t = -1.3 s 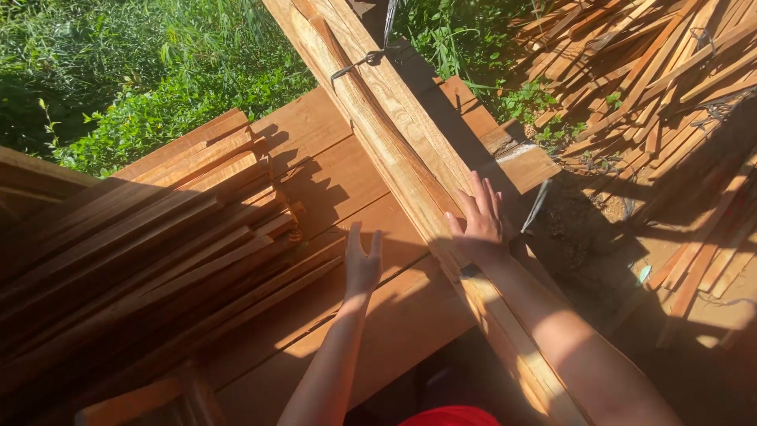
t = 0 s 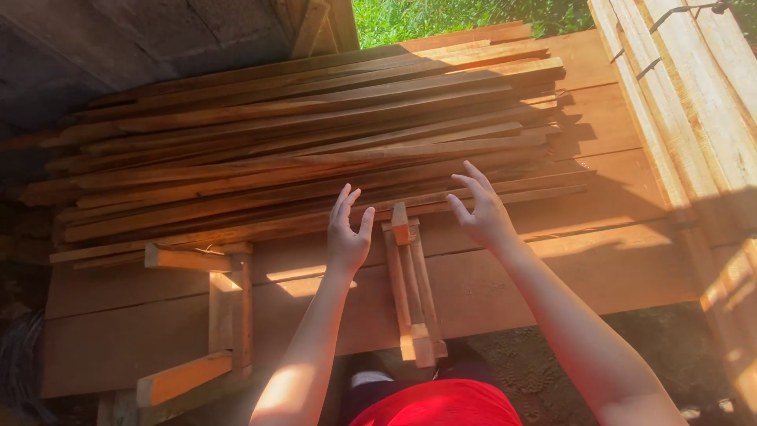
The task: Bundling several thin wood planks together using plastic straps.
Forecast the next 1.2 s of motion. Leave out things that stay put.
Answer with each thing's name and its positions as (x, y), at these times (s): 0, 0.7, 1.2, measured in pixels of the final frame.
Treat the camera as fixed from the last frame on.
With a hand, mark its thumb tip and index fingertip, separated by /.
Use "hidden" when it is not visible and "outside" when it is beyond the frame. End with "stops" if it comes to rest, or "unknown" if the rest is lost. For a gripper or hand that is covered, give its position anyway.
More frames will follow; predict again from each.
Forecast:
left hand: (371, 210)/(359, 190) (233, 193)/(225, 177) (250, 175)/(234, 151)
right hand: (452, 198)/(456, 174) (290, 179)/(297, 161) (296, 165)/(306, 141)

